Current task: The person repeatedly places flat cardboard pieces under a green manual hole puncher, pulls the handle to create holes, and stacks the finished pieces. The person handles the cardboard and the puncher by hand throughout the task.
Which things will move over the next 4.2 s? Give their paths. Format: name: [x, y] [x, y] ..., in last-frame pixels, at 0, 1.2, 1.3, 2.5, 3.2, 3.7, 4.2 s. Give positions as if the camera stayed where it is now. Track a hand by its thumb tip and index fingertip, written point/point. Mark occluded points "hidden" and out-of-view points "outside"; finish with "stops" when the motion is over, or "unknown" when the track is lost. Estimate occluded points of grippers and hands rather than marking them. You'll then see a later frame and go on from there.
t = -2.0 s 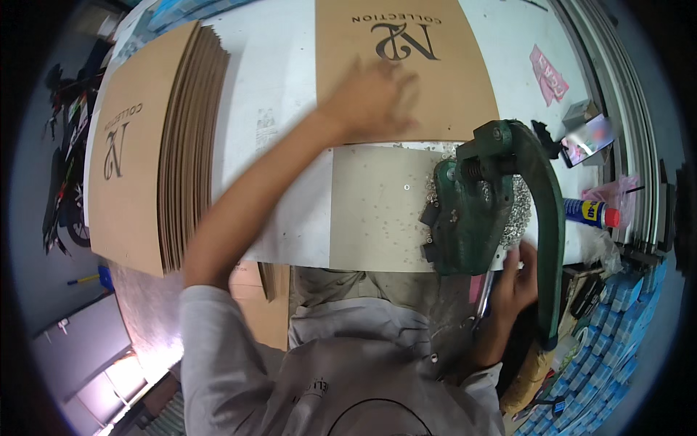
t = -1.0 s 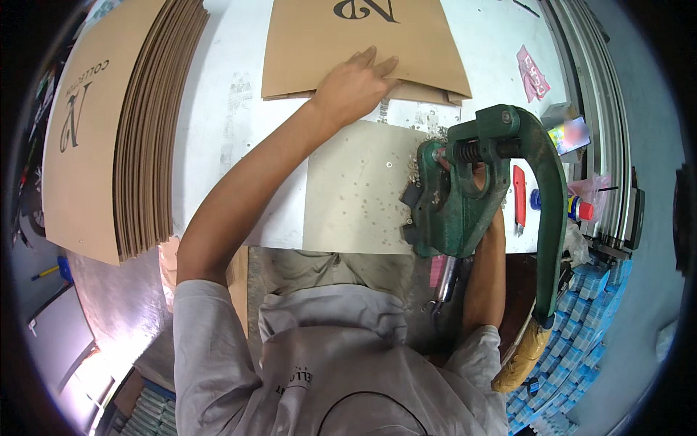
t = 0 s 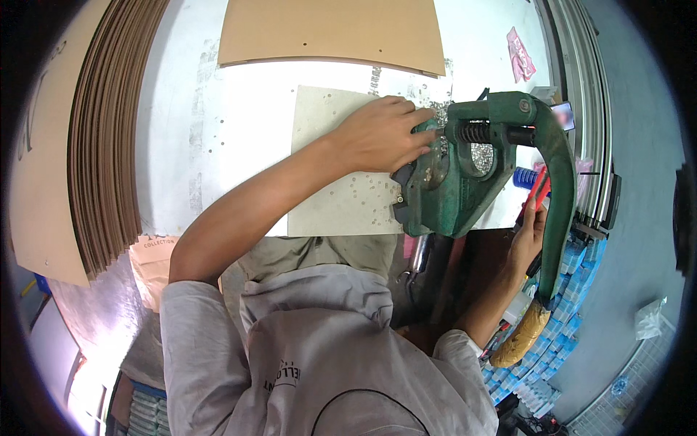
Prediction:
brown paper bag with logo: [332, 24] [332, 24] [332, 24] [332, 24] [332, 24] [338, 40] [372, 30]
red utility knife: [537, 193] [508, 164] [510, 163] hidden hidden hidden [507, 159]
left hand: [423, 152]/[427, 136] [415, 145]/[427, 126] [412, 149]/[427, 132] [422, 151]/[425, 134] [419, 149]/[425, 135] [367, 60]/[369, 32] [386, 72]/[405, 68]
right hand: [533, 202]/[528, 199] [504, 178]/[509, 173] [494, 180]/[498, 172] [481, 151]/[483, 148] [467, 141]/[471, 134] [436, 135]/[436, 123] [471, 105]/[463, 100]

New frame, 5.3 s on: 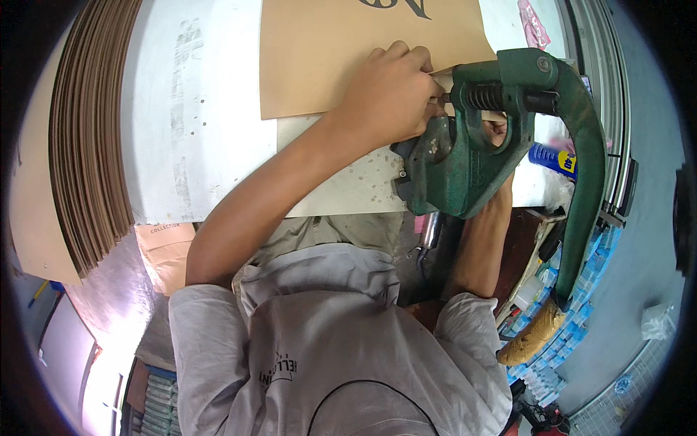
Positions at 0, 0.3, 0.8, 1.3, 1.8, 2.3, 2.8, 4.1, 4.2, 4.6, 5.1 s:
brown paper bag with logo: [368, 31] [363, 30] [359, 36] [373, 21] [352, 12] [397, 13] [429, 22] [429, 30] [419, 23] outside outside
green press lever with taped grip: [587, 202] [587, 202] [539, 192] [580, 213] stops
left hand: [430, 108]/[432, 90] [428, 105]/[429, 87] [428, 105]/[426, 85] [428, 110]/[434, 90] [295, 72]/[345, 46] [368, 60]/[389, 45] [406, 68]/[430, 54] [417, 106]/[416, 89] [417, 105]/[415, 90] outside [342, 42]/[328, 63]
right hand: [481, 107]/[473, 99] [478, 112]/[470, 102] [440, 304]/[480, 207] [490, 147]/[495, 130] [480, 124]/[479, 121] [445, 100]/[445, 92] [472, 96]/[465, 90] [598, 252]/[585, 189] [575, 202]/[564, 157] [463, 135]/[464, 121] [464, 128]/[464, 119]

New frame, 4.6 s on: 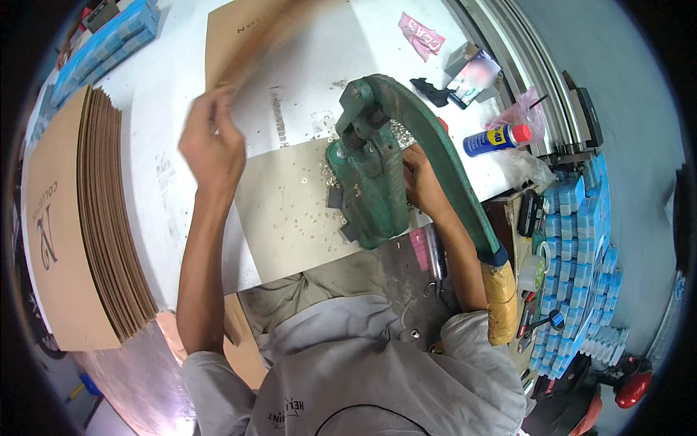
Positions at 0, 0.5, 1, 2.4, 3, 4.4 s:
brown paper bag with logo: [267, 33] [249, 77] [246, 79] [274, 112] stops
left hand: [220, 102]/[225, 95] [261, 142]/[260, 160] [252, 144]/[251, 118] [320, 154]/[329, 136] [346, 157]/[340, 142] [269, 172]/[298, 138]
right hand: [397, 167]/[393, 156] [395, 161]/[392, 154] [358, 153]/[360, 139] [380, 128]/[373, 125] [394, 149]/[392, 148] [387, 150]/[385, 138]

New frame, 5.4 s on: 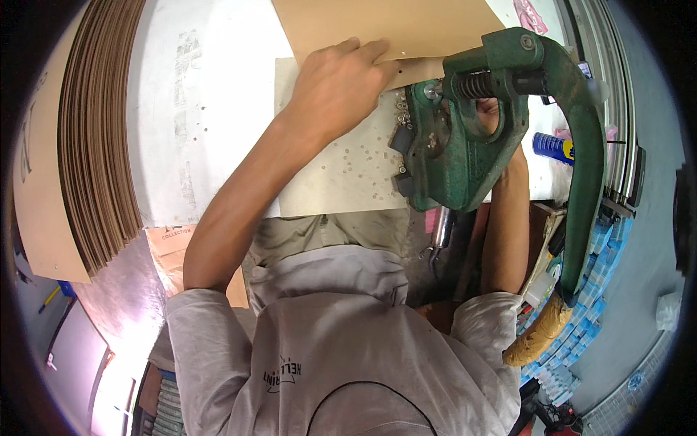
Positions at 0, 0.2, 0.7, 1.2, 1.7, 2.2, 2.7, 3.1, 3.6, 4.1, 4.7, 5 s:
brown paper bag with logo: [387, 24] [403, 22] [411, 25] [397, 29] [392, 32] [391, 25] [392, 25] [410, 8] outside hidden [60, 121] [69, 121]
green press lever with taped grip: [585, 191] [585, 191] [585, 191] [585, 191] [585, 191] [585, 191] [550, 225] [590, 217] stops
left hand: [358, 78]/[397, 62] [382, 72]/[411, 59] [413, 94]/[421, 78] [425, 99]/[421, 82] [423, 97]/[414, 83] [416, 91]/[409, 80] [420, 96]/[412, 78] [423, 98]/[410, 77] outside [33, 289]/[32, 277] [57, 240]/[56, 249] [62, 241]/[56, 265]
right hand: [465, 102]/[457, 95] [469, 91]/[462, 85] [469, 92]/[462, 85] [464, 92]/[456, 87] [477, 89]/[467, 87] [489, 123]/[484, 116] [494, 375]/[530, 261] [548, 168]/[544, 142] [521, 150]/[523, 140] [519, 149]/[520, 141] [523, 145]/[524, 140] [530, 151]/[527, 146]

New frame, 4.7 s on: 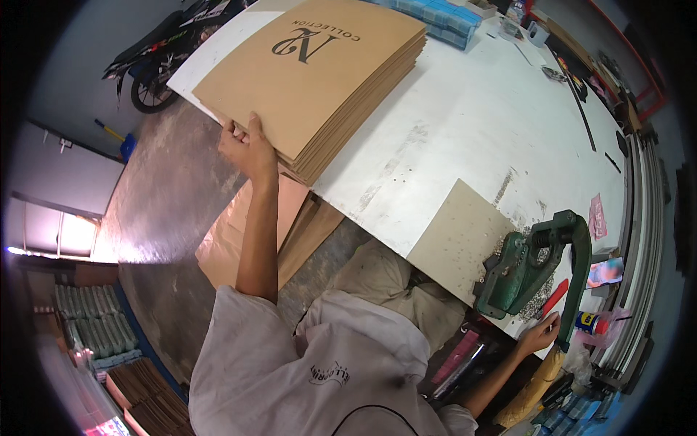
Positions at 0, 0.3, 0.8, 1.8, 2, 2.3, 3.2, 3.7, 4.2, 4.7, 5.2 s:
brown paper bag with logo: [300, 68] [307, 77] [306, 88] [322, 40] stops
bundle of brown paper bags: [267, 223] [267, 223] [267, 223] [265, 210] [265, 212] [269, 216] [263, 211] [215, 218] [173, 278] [250, 239] [395, 227]
left hand: [251, 115]/[233, 116] [263, 121]/[226, 120] [334, 159]/[261, 138] [311, 211]/[292, 209] [318, 202]/[296, 202] [321, 204]/[300, 200] [300, 197]/[294, 196] [210, 223]/[197, 224] [119, 302]/[105, 300] [75, 313]/[66, 297] [236, 113]/[260, 104]
right hand: [554, 314]/[556, 315] [558, 320]/[557, 319] [412, 270]/[414, 267] [348, 220]/[363, 202] [356, 229]/[366, 208] [351, 232]/[364, 214] [350, 228]/[359, 206] [349, 217]/[375, 195] [323, 230]/[331, 193] [356, 310]/[342, 257] [440, 281]/[443, 265]

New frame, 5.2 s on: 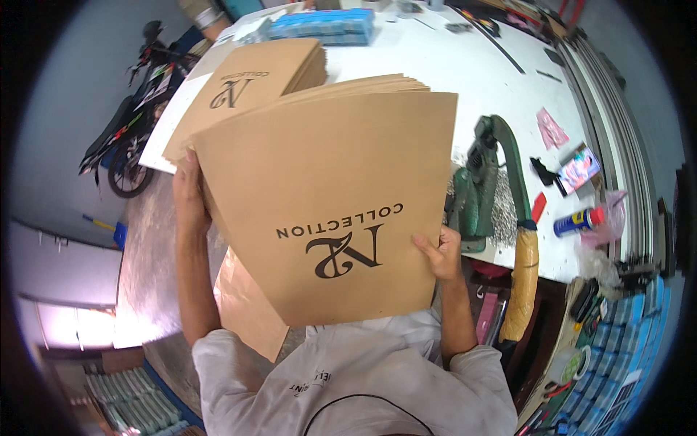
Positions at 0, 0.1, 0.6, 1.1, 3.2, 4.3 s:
bundle of brown paper bags: [332, 202] [337, 201] [330, 181] [315, 172] [331, 5] [449, 74]
left hand: [182, 155]/[201, 146] [202, 156]/[218, 148] [199, 157]/[221, 146] [190, 179]/[228, 160] [196, 43]/[196, 28] [377, 56]/[351, 41]
right hand: [404, 241]/[405, 227] [412, 240]/[416, 226] [427, 196]/[420, 176] [218, 204]/[225, 194] unknown

